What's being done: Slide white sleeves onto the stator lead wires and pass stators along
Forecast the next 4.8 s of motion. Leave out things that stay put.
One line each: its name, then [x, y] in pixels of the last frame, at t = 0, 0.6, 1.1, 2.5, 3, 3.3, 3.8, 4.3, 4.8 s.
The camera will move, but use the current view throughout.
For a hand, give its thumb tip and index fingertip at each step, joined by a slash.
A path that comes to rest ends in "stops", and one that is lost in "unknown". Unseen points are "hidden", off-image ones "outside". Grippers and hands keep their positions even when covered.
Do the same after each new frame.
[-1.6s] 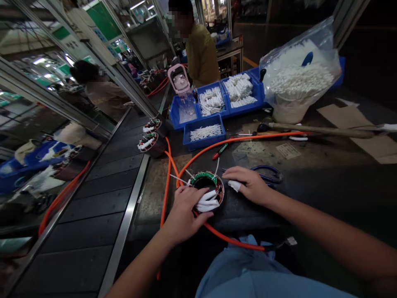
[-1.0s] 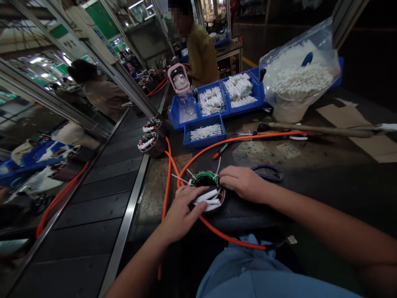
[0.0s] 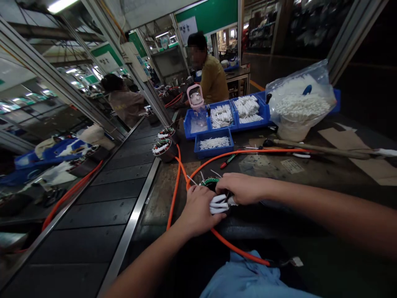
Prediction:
left hand: [224, 217]/[221, 200] [224, 217]/[221, 200] [224, 216]/[220, 204] [222, 217]/[219, 202] [227, 215]/[219, 198] [227, 216]/[218, 199] [222, 206]/[224, 195] stops
right hand: [233, 201]/[221, 198] [231, 197]/[218, 195] [231, 196]/[224, 197] [233, 191]/[227, 197] [238, 200]/[224, 199] [237, 204]/[224, 198] [229, 196]/[224, 192] [234, 193]/[228, 189] [308, 105]/[307, 101]

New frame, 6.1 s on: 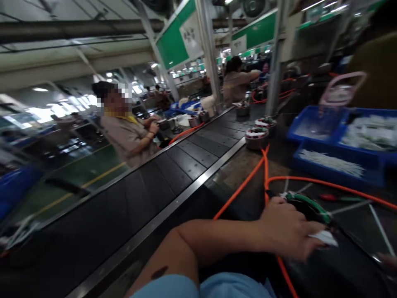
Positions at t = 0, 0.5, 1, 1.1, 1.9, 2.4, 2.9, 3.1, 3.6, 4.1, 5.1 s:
stator with white sleeves and orange cable: [304, 222] [305, 219] [306, 216] [305, 216] [309, 215] [311, 216] [311, 217] [309, 215] [313, 216] [311, 217] [310, 217]
white cable tie: hidden hidden [346, 286] [342, 283] [341, 273] [337, 285] [330, 253] [321, 248] [330, 244] [329, 235] [328, 241]
left hand: [328, 250]/[325, 229] [329, 251]/[323, 232] [323, 242]/[322, 229] [322, 240]/[324, 228] [321, 235]/[328, 226] [321, 235]/[327, 225] [318, 235]/[328, 209] [319, 236]/[321, 218] [323, 236]/[340, 238] [323, 237]/[339, 239] [317, 236]/[323, 227]

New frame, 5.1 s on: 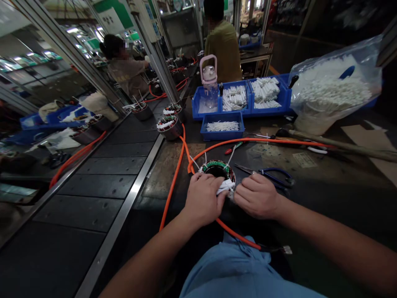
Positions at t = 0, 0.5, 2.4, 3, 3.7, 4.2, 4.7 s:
white cable tie: [231, 189] hidden [228, 167] stops
white cable tie: hidden hidden [324, 106] [252, 215] [238, 200] [235, 194] [232, 189]
left hand: [225, 191]/[226, 181] [228, 194]/[222, 184] [232, 197]/[233, 178] [230, 199]/[232, 179] [230, 196]/[231, 177] [231, 197]/[236, 187] [229, 198]/[236, 187]
right hand: [230, 191]/[237, 194] [231, 185]/[230, 189] [330, 106]/[338, 96] [293, 266]/[288, 261] [250, 212]/[243, 209] [239, 201]/[243, 197] [239, 195]/[238, 195]

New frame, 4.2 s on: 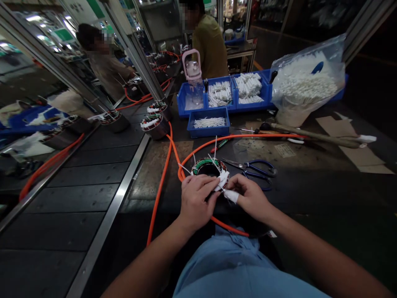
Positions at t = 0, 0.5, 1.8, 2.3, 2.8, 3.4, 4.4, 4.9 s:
white cable tie: [221, 189] [218, 184] hidden hidden [216, 168] stops
white cable tie: hidden hidden hidden hidden hidden [276, 111] [231, 214] [224, 217]
left hand: [218, 192]/[222, 182] [216, 193]/[222, 182] [223, 195]/[213, 190] [210, 188]/[209, 191] [214, 186]/[217, 188] [215, 189]/[219, 184] [211, 189]/[220, 174] [211, 190]/[219, 172]
right hand: [226, 195]/[229, 191] [226, 189]/[224, 189] [213, 176]/[214, 177] [213, 170]/[215, 174] [299, 100]/[298, 93] [282, 127]/[282, 122] [263, 265]/[254, 260] [245, 268]/[237, 266]

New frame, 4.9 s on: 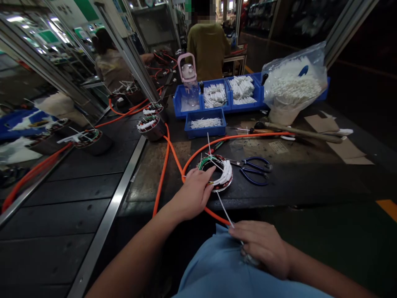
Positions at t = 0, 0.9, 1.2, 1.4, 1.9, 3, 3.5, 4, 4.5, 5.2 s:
stator with white sleeves and orange cable: [215, 174] [214, 174] [215, 174] [215, 174] [214, 174] [211, 175] [210, 174] [209, 174] [208, 176] [207, 177]
blue-handled scissors: [251, 168] [251, 168] [251, 168] [251, 168] [251, 168] [251, 168] [248, 170] [247, 171] [264, 188] [255, 176]
white cable tie: [226, 211] [219, 192] [220, 195] [220, 193] [214, 185] hidden hidden hidden hidden hidden
left hand: [212, 186]/[218, 169] [210, 188]/[221, 183] [211, 188]/[222, 182] [211, 188]/[221, 183] [210, 188]/[220, 179] [213, 191]/[216, 185] [206, 200]/[207, 182] [205, 191]/[206, 177] [212, 177]/[208, 176] [208, 162]/[207, 157]
right hand: [248, 257]/[241, 256] [221, 199]/[224, 194] [223, 208]/[225, 198] [221, 202]/[225, 194] [217, 192]/[222, 195] [211, 176]/[214, 178] [230, 170]/[223, 165] [259, 176]/[245, 160] [265, 185]/[250, 179] [258, 171]/[247, 166]

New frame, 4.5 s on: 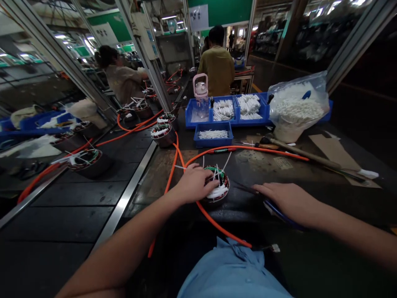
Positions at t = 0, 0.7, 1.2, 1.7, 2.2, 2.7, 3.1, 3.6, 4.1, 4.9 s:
blue-handled scissors: [268, 201] [258, 187] [247, 178] [224, 169] [227, 175] [236, 173] [239, 190] [240, 186] [230, 189] [240, 173]
bunch of white cable tie offcuts: hidden hidden hidden [202, 160] [183, 162] [182, 163] [208, 178] [191, 178] [190, 179] [192, 118]
left hand: [218, 185]/[214, 184] [216, 171]/[215, 166] [217, 158]/[218, 159] [203, 165]/[206, 166] [187, 161]/[189, 154] [187, 164]/[189, 161] [214, 184]/[217, 183] [200, 176]/[200, 181] [199, 175]/[200, 181] [193, 115]/[197, 117]
right hand: [269, 199]/[254, 191] [263, 184]/[252, 179] [250, 181]/[243, 174] [228, 167]/[221, 165] [231, 170]/[223, 167] [244, 171]/[238, 170] [247, 188]/[239, 187] [250, 184]/[241, 183] [240, 187]/[233, 187] [252, 180]/[241, 168]

